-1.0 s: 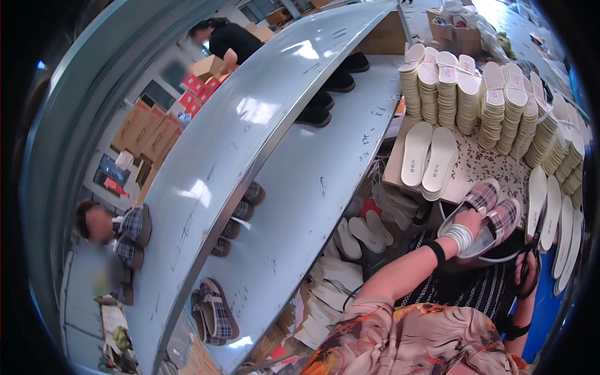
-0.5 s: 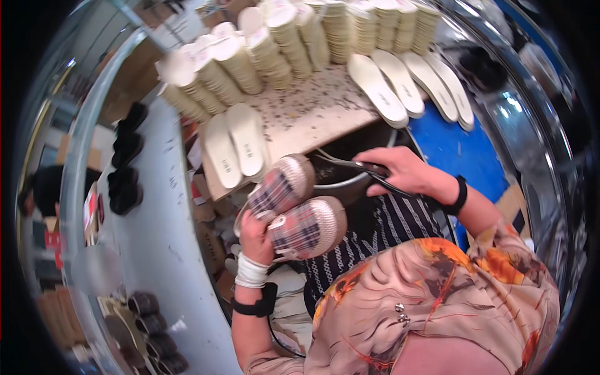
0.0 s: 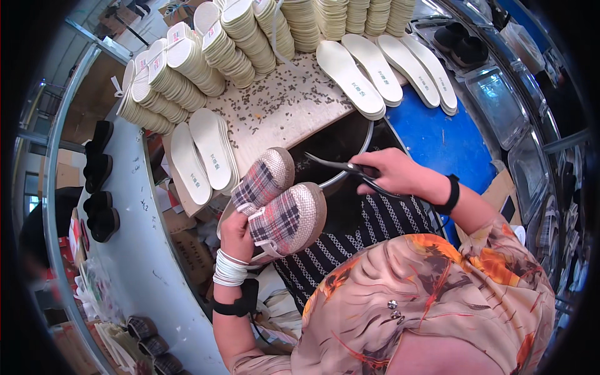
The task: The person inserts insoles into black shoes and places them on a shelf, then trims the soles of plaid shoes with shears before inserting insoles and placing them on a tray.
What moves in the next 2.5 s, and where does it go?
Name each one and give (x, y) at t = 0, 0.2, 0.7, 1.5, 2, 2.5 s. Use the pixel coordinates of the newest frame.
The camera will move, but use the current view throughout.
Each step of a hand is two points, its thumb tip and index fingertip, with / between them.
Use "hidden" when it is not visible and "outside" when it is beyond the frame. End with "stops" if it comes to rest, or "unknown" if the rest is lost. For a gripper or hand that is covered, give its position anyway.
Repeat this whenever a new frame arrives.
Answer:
pair of plaid shoes: (272, 208) (269, 199) (240, 192) (256, 185) (271, 176) (299, 154)
black-handled shears: (355, 169) (356, 182) (344, 189) (327, 193) (338, 183) (400, 153)
left hand: (256, 219)/(261, 205) (252, 211)/(256, 198) (222, 215)/(247, 202) (231, 214)/(265, 190) (245, 193)/(280, 173) (319, 178)/(299, 166)
right hand: (363, 195)/(354, 166) (367, 203)/(356, 170) (355, 209)/(347, 180) (340, 206)/(332, 180) (352, 203)/(341, 175) (393, 166)/(383, 150)

